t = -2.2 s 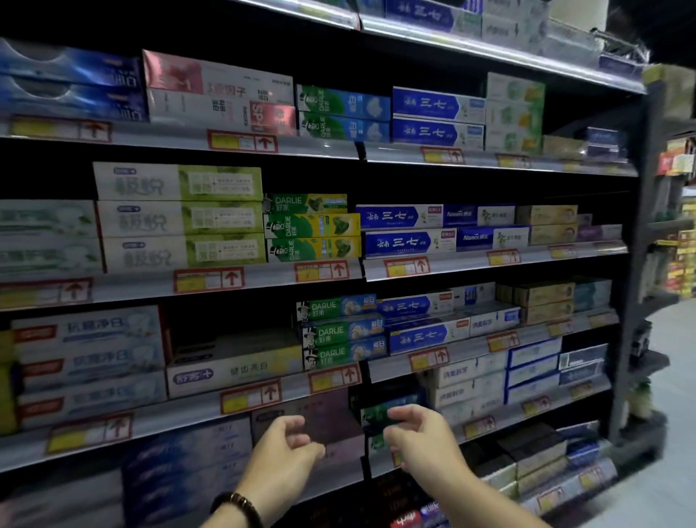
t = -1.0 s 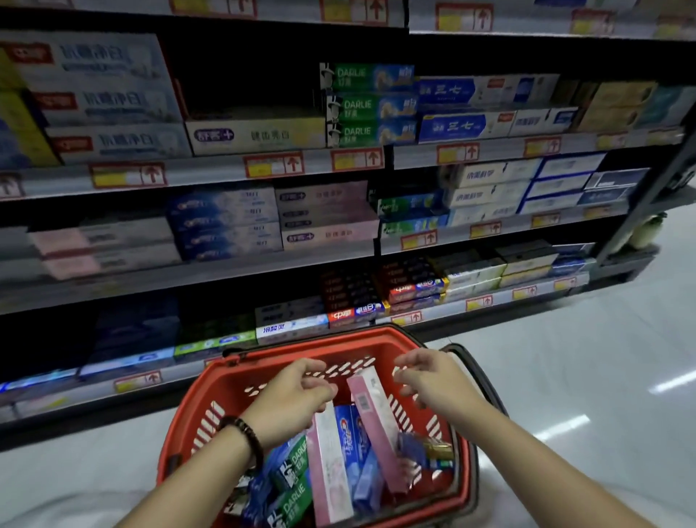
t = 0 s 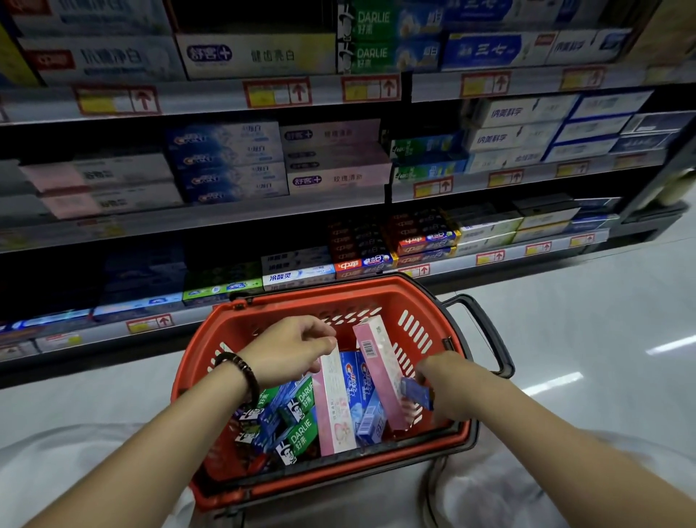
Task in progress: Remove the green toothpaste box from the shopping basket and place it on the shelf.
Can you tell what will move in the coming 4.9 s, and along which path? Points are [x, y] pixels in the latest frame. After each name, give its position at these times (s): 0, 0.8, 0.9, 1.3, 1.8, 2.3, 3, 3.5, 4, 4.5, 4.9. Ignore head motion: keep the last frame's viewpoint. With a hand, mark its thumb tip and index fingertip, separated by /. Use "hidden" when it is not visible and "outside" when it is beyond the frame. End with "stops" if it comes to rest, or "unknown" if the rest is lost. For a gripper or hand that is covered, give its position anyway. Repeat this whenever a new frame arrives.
green and blue Darlie toothpaste box: [418, 394] [413, 363] [412, 362] [385, 356] [362, 345] [355, 335] [339, 310] [330, 298] [327, 298] [326, 301] [328, 294]
left hand: [334, 337]/[337, 335] [337, 339]/[336, 335] [335, 340]/[335, 335] [335, 340]/[331, 337] [340, 344]/[338, 337] [343, 332]/[347, 339] [336, 313]/[337, 325] [334, 314]/[335, 320] [301, 282]/[305, 279] [274, 264]/[278, 256] [273, 267]/[281, 259]
right hand: [429, 413]/[425, 383] [426, 357]/[425, 338] [424, 348]/[425, 331] [410, 324]/[415, 328] [409, 298]/[398, 317] [404, 283]/[386, 303] [366, 319]/[372, 298] [348, 347]/[351, 326] [366, 331]/[360, 319] [372, 321]/[359, 307] [379, 305]/[370, 301]

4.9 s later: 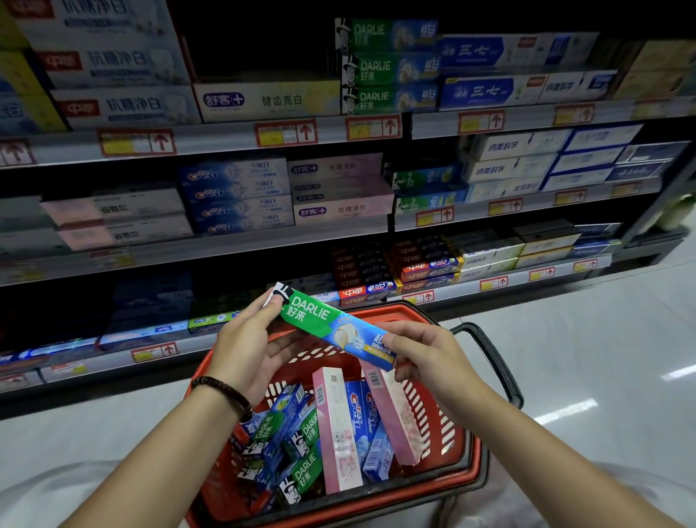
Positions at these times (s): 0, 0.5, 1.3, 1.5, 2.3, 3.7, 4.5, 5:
green and blue Darlie toothpaste box: [334, 327] [335, 310] [357, 311] [362, 308] [384, 272] [419, 88] [401, 20] [395, 23]
left hand: [280, 299]/[288, 291] [279, 299]/[280, 286] [303, 327]/[295, 311] [307, 331]/[302, 311] [336, 306]/[327, 258] [363, 135]/[337, 78] [368, 56]/[337, 1] [373, 62]/[334, 21]
right hand: [385, 337]/[375, 333] [391, 329]/[399, 310] [412, 314]/[419, 317] [417, 310]/[421, 316] [435, 289]/[442, 286] [473, 124]/[484, 109] [442, 46]/[458, 28] [437, 66]/[446, 31]

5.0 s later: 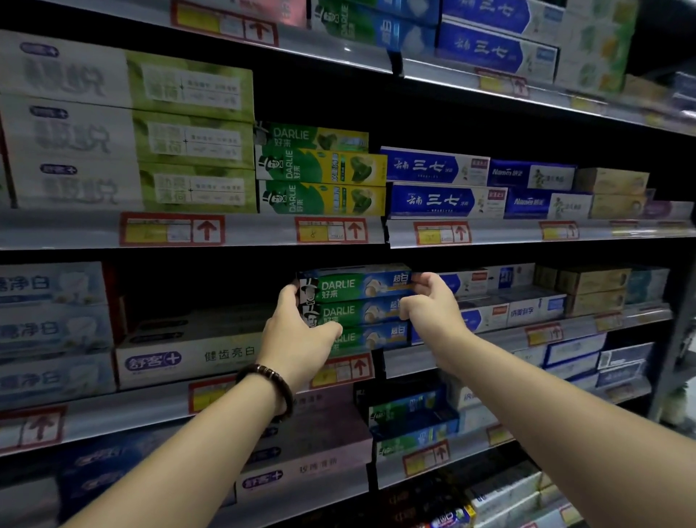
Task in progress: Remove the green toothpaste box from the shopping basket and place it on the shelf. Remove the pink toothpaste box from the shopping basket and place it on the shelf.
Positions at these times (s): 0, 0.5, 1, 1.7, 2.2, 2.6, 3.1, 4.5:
left hand: [335, 317]/[293, 277] [341, 319]/[299, 285] [331, 322]/[298, 279] [317, 327]/[287, 290] [293, 426]/[277, 381] outside outside outside
right hand: [403, 312]/[406, 279] [406, 319]/[398, 286] [406, 324]/[401, 286] [413, 333]/[418, 296] [417, 419]/[418, 377] outside/[403, 501] outside outside

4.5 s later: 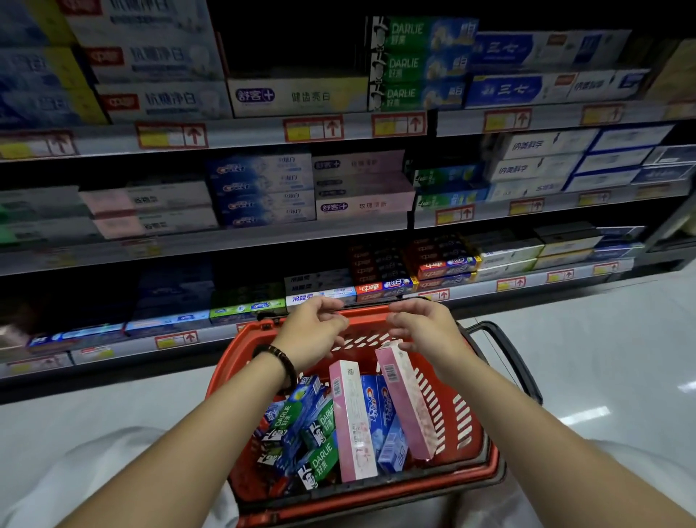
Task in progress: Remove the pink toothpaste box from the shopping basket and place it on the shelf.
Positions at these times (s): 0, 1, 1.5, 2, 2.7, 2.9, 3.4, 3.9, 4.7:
pink toothpaste box with purple logo: [407, 401] [407, 401] [403, 395] [402, 396] [395, 384] [387, 377] [379, 361] [372, 356] [336, 298]
left hand: [345, 317]/[343, 305] [356, 316]/[355, 304] [357, 323]/[356, 315] [358, 325]/[357, 317] [355, 325]/[353, 321] [353, 315]/[345, 312] [375, 328]/[358, 318] [373, 332]/[363, 319] [328, 276]/[318, 285]
right hand: [392, 316]/[390, 308] [388, 350]/[405, 338] [383, 363]/[401, 350] [389, 370]/[403, 351] [386, 356]/[395, 340] [385, 343]/[388, 329] [384, 301]/[382, 302] [379, 296]/[371, 295] [361, 334]/[363, 301]

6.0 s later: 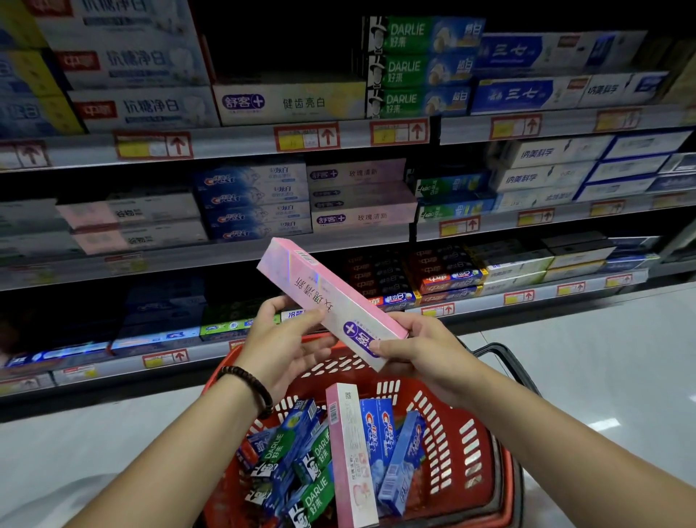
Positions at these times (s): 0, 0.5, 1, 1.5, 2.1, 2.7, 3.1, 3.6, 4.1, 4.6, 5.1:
pink toothpaste box with purple logo: [332, 305] [331, 294] [329, 293] [340, 305] [371, 335] [377, 337] [374, 319] [368, 307] [360, 301] [363, 293] [369, 273]
left hand: [327, 310]/[306, 298] [352, 320]/[345, 317] [346, 320]/[339, 317] [343, 329]/[340, 323] [356, 352]/[363, 348] [356, 338]/[358, 355] [329, 324]/[327, 326] [311, 312]/[305, 314] [298, 302]/[287, 298] [302, 299]/[294, 288] [315, 292]/[307, 271]
right hand: [369, 348]/[366, 328] [367, 339]/[357, 328] [352, 351]/[346, 342] [361, 323]/[364, 313] [402, 286]/[421, 270] [420, 287]/[426, 285] [425, 283]/[432, 286] [424, 285]/[436, 290] [422, 279]/[430, 291] [429, 273]/[433, 282] [439, 260]/[443, 263]

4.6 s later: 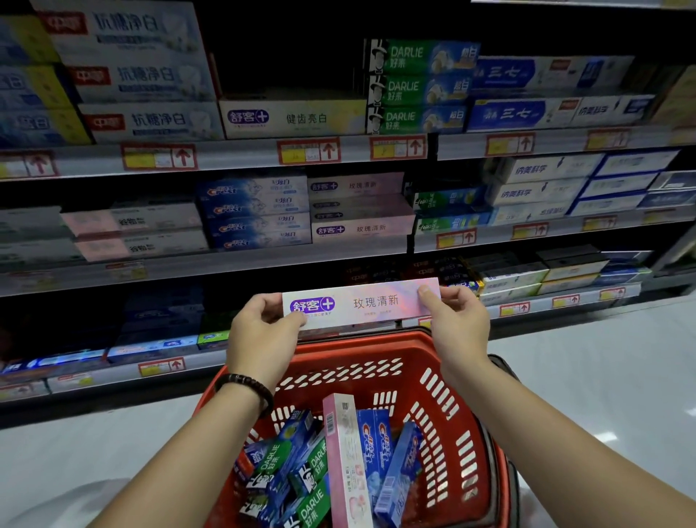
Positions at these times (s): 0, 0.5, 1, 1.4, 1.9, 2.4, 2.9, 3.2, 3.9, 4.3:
pink toothpaste box with purple logo: [362, 304] [368, 284] [374, 248] [375, 209] [374, 197] [366, 202] [364, 200] [362, 195] [359, 190] [358, 188]
left hand: [302, 309]/[294, 299] [315, 302]/[307, 282] [327, 271]/[325, 237] [346, 229]/[333, 199] [342, 225]/[313, 196] [347, 228]/[320, 203] [362, 237]/[336, 207] [362, 229]/[340, 202] [354, 219]/[334, 205] [342, 216]/[345, 202]
right hand: [426, 285]/[431, 294] [436, 272]/[440, 275] [435, 252]/[441, 247] [430, 211]/[437, 206] [423, 199]/[430, 187] [409, 206]/[419, 195] [401, 217]/[409, 201] [378, 223]/[393, 203] [368, 221]/[386, 220] [367, 222]/[385, 223]

